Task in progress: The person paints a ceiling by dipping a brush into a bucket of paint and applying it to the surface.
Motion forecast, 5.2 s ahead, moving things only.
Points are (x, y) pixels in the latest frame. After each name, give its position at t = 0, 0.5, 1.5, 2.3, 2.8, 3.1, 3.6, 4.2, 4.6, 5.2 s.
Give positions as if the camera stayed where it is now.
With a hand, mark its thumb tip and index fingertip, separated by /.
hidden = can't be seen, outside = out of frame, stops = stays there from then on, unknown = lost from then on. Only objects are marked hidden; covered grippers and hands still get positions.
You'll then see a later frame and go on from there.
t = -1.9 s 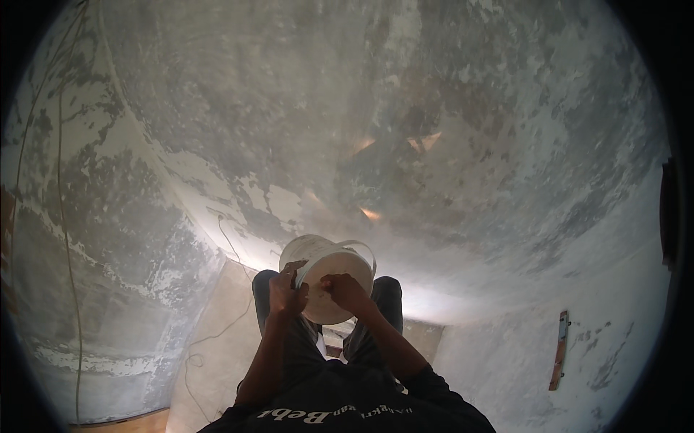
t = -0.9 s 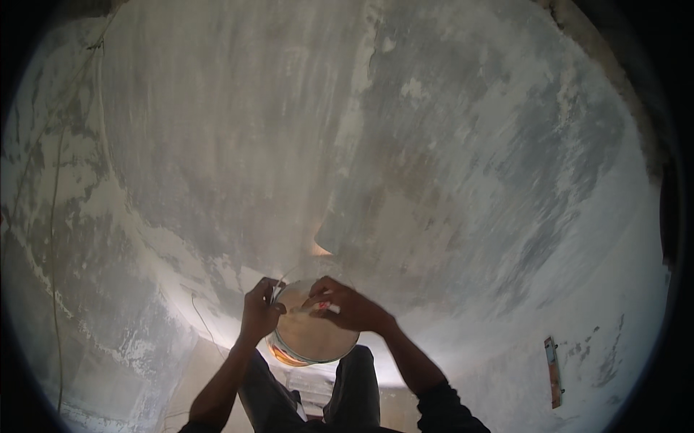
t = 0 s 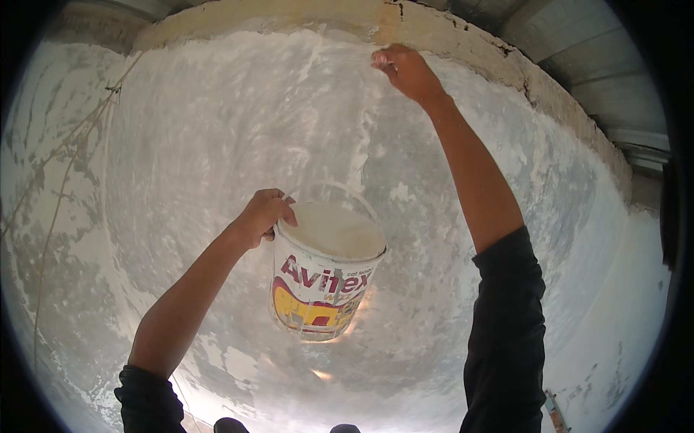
white Avitex paint bucket: (324, 271) (319, 275) (313, 286) (306, 287) (302, 289) (293, 285) (295, 281) (288, 289) (293, 281) (292, 290)
red-handled paintbrush: (378, 60) (355, 158) (356, 177) (396, 21) (335, 203) (367, 99) (371, 43) (343, 137) (452, 18) (327, 201)
left hand: (291, 220)/(293, 207) (290, 226)/(293, 215) (288, 241)/(290, 232) (280, 245)/(282, 236) (277, 251)/(277, 240) (266, 244)/(266, 236) (265, 242)/(265, 233) (264, 249)/(262, 240) (264, 240)/(265, 231) (264, 252)/(261, 243)
right hand: (381, 60)/(378, 58) (360, 163)/(355, 160) (364, 191)/(352, 183) (398, 21)/(396, 20) (344, 211)/(332, 203) (373, 90)/(372, 88) (377, 52)/(371, 47) (346, 131)/(344, 130) (450, 22)/(447, 18) (336, 207)/(333, 202)

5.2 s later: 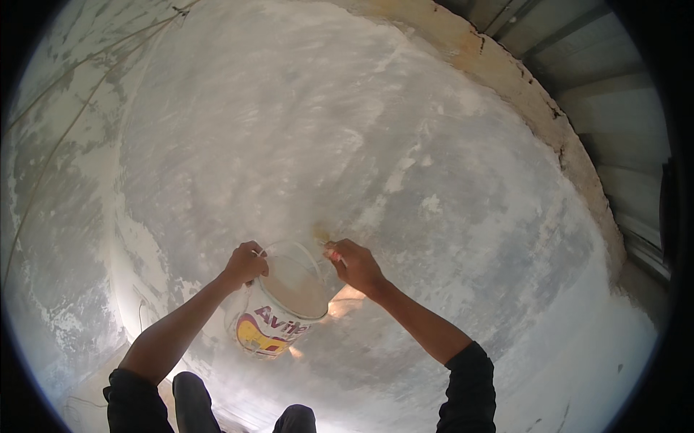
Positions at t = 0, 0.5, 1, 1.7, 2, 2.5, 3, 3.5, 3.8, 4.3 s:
white Avitex paint bucket: (281, 305) (279, 302) (270, 305) (266, 306) (256, 325) (253, 325) (249, 324) (241, 341) (241, 338) (237, 348)
red-handled paintbrush: (326, 244) (436, 114) (308, 258) (383, 180) (316, 267) (371, 201) (310, 269) (327, 250) (340, 248) (297, 294)
left hand: (264, 270)/(263, 258) (258, 270)/(256, 258) (250, 280)/(246, 267) (243, 289)/(237, 274) (235, 316)/(229, 302) (236, 312)/(231, 295) (233, 316)/(226, 302) (229, 337)/(222, 323) stops
right hand: (333, 252)/(331, 245) (434, 121)/(434, 111) (312, 273)/(307, 263) (381, 196)/(379, 182) (316, 289)/(310, 278) (372, 208)/(372, 202) (311, 287)/(304, 278) (328, 257)/(328, 252) (335, 263)/(334, 256) (303, 296)/(303, 294)

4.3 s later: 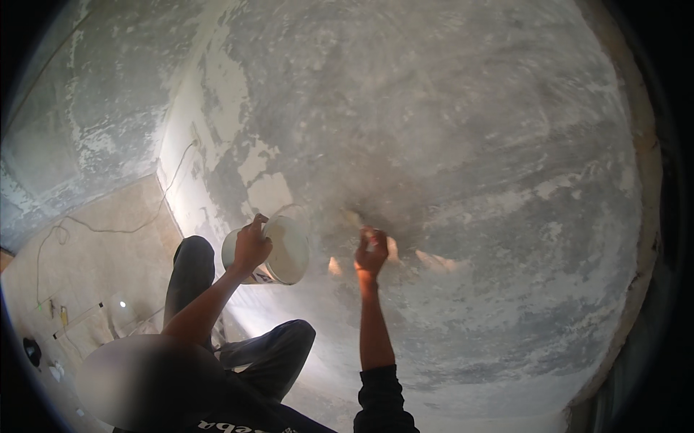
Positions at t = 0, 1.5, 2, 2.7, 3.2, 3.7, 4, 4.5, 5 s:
white Avitex paint bucket: (271, 251) (265, 266) (259, 261) (262, 262) (262, 263) (259, 266) (257, 268) (261, 269) (253, 269)
red-handled paintbrush: (362, 228) (396, 224) (307, 238) (342, 242) (317, 240) (324, 235) (292, 236) (376, 212) (294, 225)
left hand: (266, 239)/(267, 222) (254, 258)/(254, 242) (247, 256)/(246, 240) (249, 257)/(248, 241) (247, 257)/(247, 241) (243, 261)/(241, 247) (238, 262)/(237, 249) (239, 262)/(238, 247) (232, 261)/(231, 247)
right hand: (367, 234)/(368, 232) (389, 238)/(390, 232) (308, 244)/(309, 242) (333, 256)/(333, 249) (319, 243)/(320, 239) (312, 248)/(314, 240) (289, 243)/(288, 237) (364, 222)/(367, 216) (290, 233)/(290, 227)

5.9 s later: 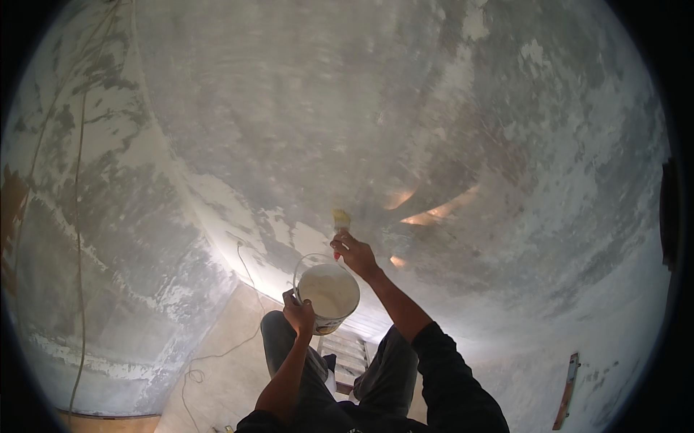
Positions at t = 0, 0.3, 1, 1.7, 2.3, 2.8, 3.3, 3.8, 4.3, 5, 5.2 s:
white Avitex paint bucket: (326, 297) (326, 297) (351, 308) (346, 312) (344, 322) (358, 327) (343, 244) (357, 89) (347, 125) (340, 137) (336, 139)
red-handled paintbrush: (339, 232) (369, 247) (357, 311) (349, 310) (348, 311) (354, 310) (402, 230) hidden outside hidden hidden
left hand: (306, 303)/(296, 294) (301, 301)/(294, 290) (335, 315)/(342, 298) (324, 320)/(330, 303) (325, 324)/(326, 305) (331, 321)/(331, 303) (299, 220)/(302, 196) (288, 7)/(294, 19) (303, 56)/(300, 52) (307, 72)/(300, 61) (299, 79)/(293, 72)
right hand: (341, 247)/(335, 243) (372, 248)/(371, 243) (355, 312)/(355, 306) (347, 309)/(347, 309) (344, 310)/(345, 312) (350, 309)/(352, 312) (399, 247)/(395, 232) unknown

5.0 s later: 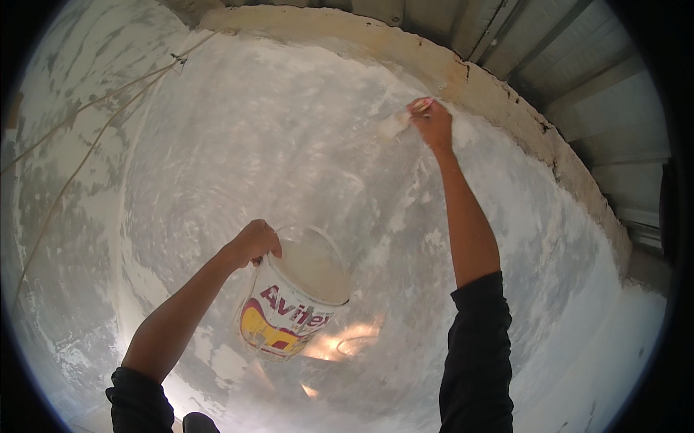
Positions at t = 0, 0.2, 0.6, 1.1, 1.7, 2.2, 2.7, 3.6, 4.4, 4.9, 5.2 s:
white Avitex paint bucket: (292, 300) (289, 300) (286, 300) (277, 301) (276, 295) (273, 289) (276, 292) (274, 301) (261, 306) (259, 307) (250, 309)
red-handled paintbrush: (408, 116) (424, 86) (381, 153) (381, 155) (392, 125) (383, 140) (412, 113) (450, 93) (356, 197) (371, 172) (294, 265)
left hand: (282, 253)/(277, 239) (275, 254)/(269, 243) (270, 262)/(265, 249) (257, 266)/(251, 253) (254, 263)/(248, 249) (249, 255)/(244, 242) (248, 258)/(243, 245) (250, 271)/(246, 258) (244, 275)/(239, 263) (235, 277)/(230, 264) (227, 289)/(222, 275)
right hand: (413, 109)/(416, 108) (423, 86)/(423, 84) (383, 174)/(377, 163) (388, 153)/(387, 149) (392, 143)/(386, 130) (393, 131)/(392, 129) (408, 124)/(407, 118) (457, 97)/(452, 91) (365, 190)/(364, 191) (364, 190)/(362, 178) (296, 272)/(294, 266)

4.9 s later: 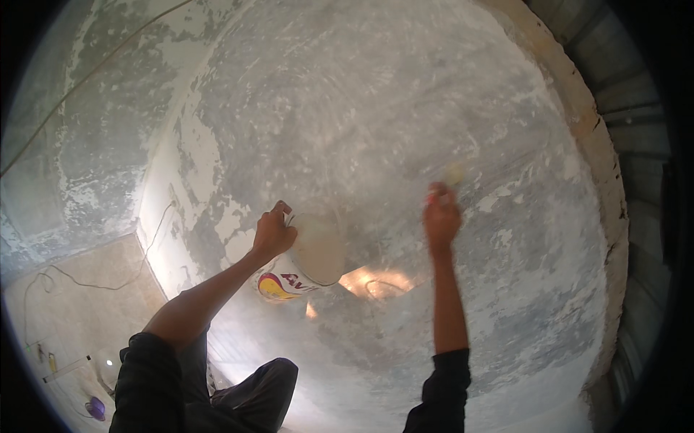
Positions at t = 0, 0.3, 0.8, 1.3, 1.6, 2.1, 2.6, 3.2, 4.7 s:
white Avitex paint bucket: (300, 260) (292, 256) (287, 259) (275, 274) (269, 277) (267, 274) (265, 276) (270, 275) (277, 272)
red-handled paintbrush: (446, 184) (343, 231) (463, 176) (322, 240) (386, 208) (361, 218) (398, 218) (312, 251) (423, 204)
left hand: (289, 228)/(288, 214) (278, 234)/(277, 219) (275, 236)/(274, 220) (260, 265)/(256, 251) stops
right hand: (432, 196)/(435, 186) (342, 237)/(343, 232) (454, 185)/(458, 174) (321, 249)/(320, 245) (389, 212)/(388, 208) (350, 235)/(349, 226) (397, 223)/(400, 217) (314, 256)/(313, 252) (426, 211)/(429, 206)

